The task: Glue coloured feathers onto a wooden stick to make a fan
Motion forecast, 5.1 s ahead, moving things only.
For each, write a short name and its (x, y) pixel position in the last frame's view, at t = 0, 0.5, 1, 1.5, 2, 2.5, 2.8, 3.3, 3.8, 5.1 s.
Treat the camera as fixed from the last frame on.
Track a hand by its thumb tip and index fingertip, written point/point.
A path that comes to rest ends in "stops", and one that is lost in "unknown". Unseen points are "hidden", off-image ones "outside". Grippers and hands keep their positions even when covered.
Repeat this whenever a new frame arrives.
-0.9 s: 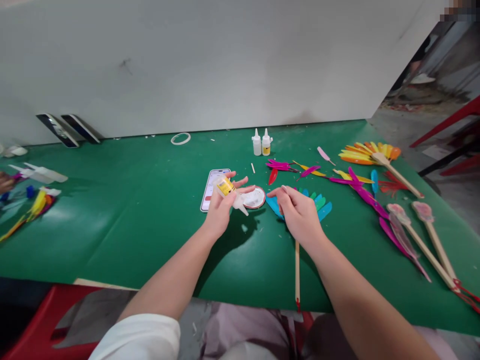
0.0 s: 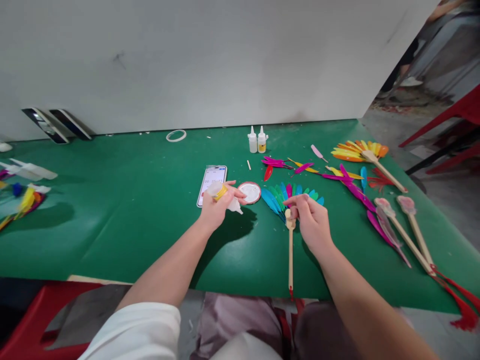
white glue bottle with yellow label: (223, 195) (218, 191) (207, 185) (214, 187) (221, 192) (227, 195) (230, 196) (234, 198) (235, 197) (230, 198)
metal tweezers: (295, 205) (302, 208) (254, 192) (251, 207) (295, 202) (306, 198) (308, 197) (310, 199) (310, 201) (297, 207)
round red-rimmed dish of rhinestones: (249, 193) (249, 193) (249, 192) (250, 210) (253, 218) stops
left hand: (235, 188)/(243, 198) (226, 181)/(236, 186) (215, 176)/(219, 180) (225, 181)/(226, 184) (234, 186)/(236, 192) (242, 191)/(242, 195) (245, 193)/(244, 197) (249, 197)/(245, 199) (250, 197)/(245, 199) (244, 200)/(244, 200)
right hand: (296, 193)/(284, 206) (304, 190)/(287, 204) (246, 207)/(247, 185) (244, 224)/(247, 202) (285, 197)/(279, 205) (304, 183)/(288, 199) (304, 184)/(286, 199) (309, 186)/(287, 199) (314, 186)/(290, 201) (298, 188)/(283, 203)

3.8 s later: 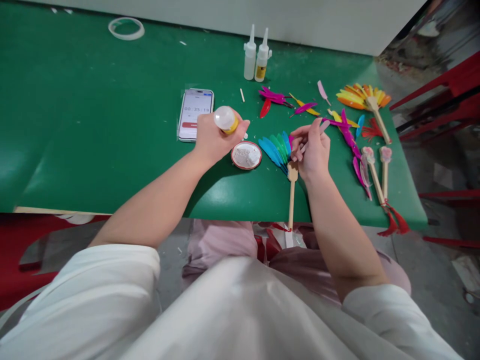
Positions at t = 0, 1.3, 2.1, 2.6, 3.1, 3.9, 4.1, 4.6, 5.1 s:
white glue bottle with yellow label: (229, 122) (224, 121) (224, 124) (224, 117) (225, 116) (219, 114) (219, 115) (210, 109) (220, 99)
metal tweezers: (316, 134) (302, 138) (298, 142) (301, 137) (296, 141) (298, 136) stops
left hand: (249, 122)/(241, 127) (243, 123)/(241, 126) (243, 126)/(241, 130) (240, 109)/(232, 131) (243, 108)/(239, 128) (230, 96)/(240, 117) (232, 98)/(241, 117) (217, 87)/(230, 113) (212, 76)/(236, 91)
right hand: (327, 114)/(292, 135) (309, 114)/(286, 135) (306, 117)/(283, 142) (305, 117)/(295, 137) (296, 122)/(292, 139) (306, 116)/(296, 136) stops

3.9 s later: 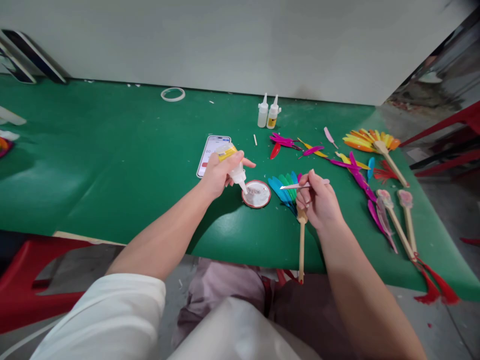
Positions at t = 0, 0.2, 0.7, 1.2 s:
white glue bottle with yellow label: (233, 165) (234, 166) (226, 163) (235, 155)
left hand: (244, 153)/(251, 166) (245, 155)/(253, 166) (233, 148)/(243, 164) (230, 142)/(249, 147)

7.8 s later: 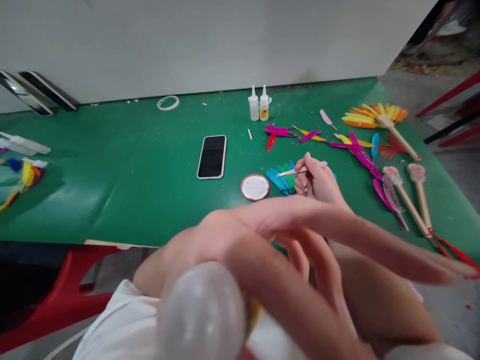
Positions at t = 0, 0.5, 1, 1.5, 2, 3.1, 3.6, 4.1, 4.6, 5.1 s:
white glue bottle with yellow label: hidden hidden hidden (226, 165) (228, 165) (230, 145) (236, 145) (238, 147) stops
metal tweezers: (301, 169) (302, 169) (303, 170) (300, 168) (280, 178) (281, 175) (271, 188) (271, 189) (270, 190) (275, 186)
right hand: (304, 151)/(301, 168) (307, 149)/(301, 168) (308, 148)/(300, 168) (300, 155)/(296, 167) (272, 176)/(275, 182) (273, 177)/(272, 174) (263, 189)/(258, 188) (262, 190)/(257, 188) (262, 190)/(256, 189) (268, 187)/(262, 185)

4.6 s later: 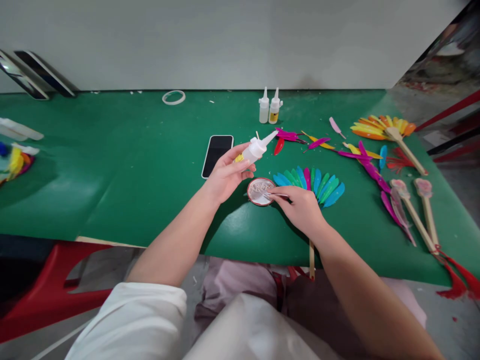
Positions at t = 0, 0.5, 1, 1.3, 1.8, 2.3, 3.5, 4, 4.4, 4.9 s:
white glue bottle with yellow label: (253, 151) (254, 151) (256, 152) (256, 153) (259, 158) (270, 177) stops
metal tweezers: (280, 196) (286, 192) (280, 196) (279, 197) (304, 185) (364, 183) (361, 184) (361, 183) (359, 185) (361, 181)
left hand: (251, 163)/(252, 145) (252, 164)/(253, 146) (252, 165)/(254, 147) (252, 165)/(254, 147) (258, 170)/(258, 150) (266, 190)/(271, 168) stops
right hand: (272, 195)/(265, 194) (278, 193)/(272, 191) (272, 196)/(266, 193) (272, 195)/(266, 193) (298, 186)/(294, 182) (351, 185)/(357, 174) (349, 186)/(354, 176) (348, 186)/(353, 177) (347, 187)/(351, 180) (351, 184)/(357, 175)

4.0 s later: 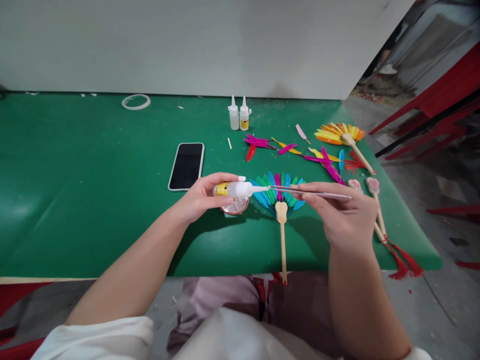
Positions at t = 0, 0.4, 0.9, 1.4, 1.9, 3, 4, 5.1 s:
white glue bottle with yellow label: (237, 189) (236, 188) (236, 188) (236, 189) (236, 188) (203, 155) (212, 161) (214, 163)
metal tweezers: (311, 192) (310, 193) (311, 190) (309, 191) (309, 190) (362, 189) (331, 194) (330, 195)
left hand: (233, 201)/(238, 179) (232, 201)/(237, 179) (232, 201)/(236, 179) (232, 201)/(236, 179) (233, 201)/(237, 179) (198, 155)/(212, 150) (210, 165)/(222, 156) (209, 167)/(223, 158)
right hand: (302, 194)/(304, 187) (301, 195)/(302, 190) (304, 193)/(306, 185) (300, 193)/(302, 186) (301, 190)/(301, 186) (354, 188)/(350, 186) (322, 193)/(317, 196) (321, 195)/(317, 194)

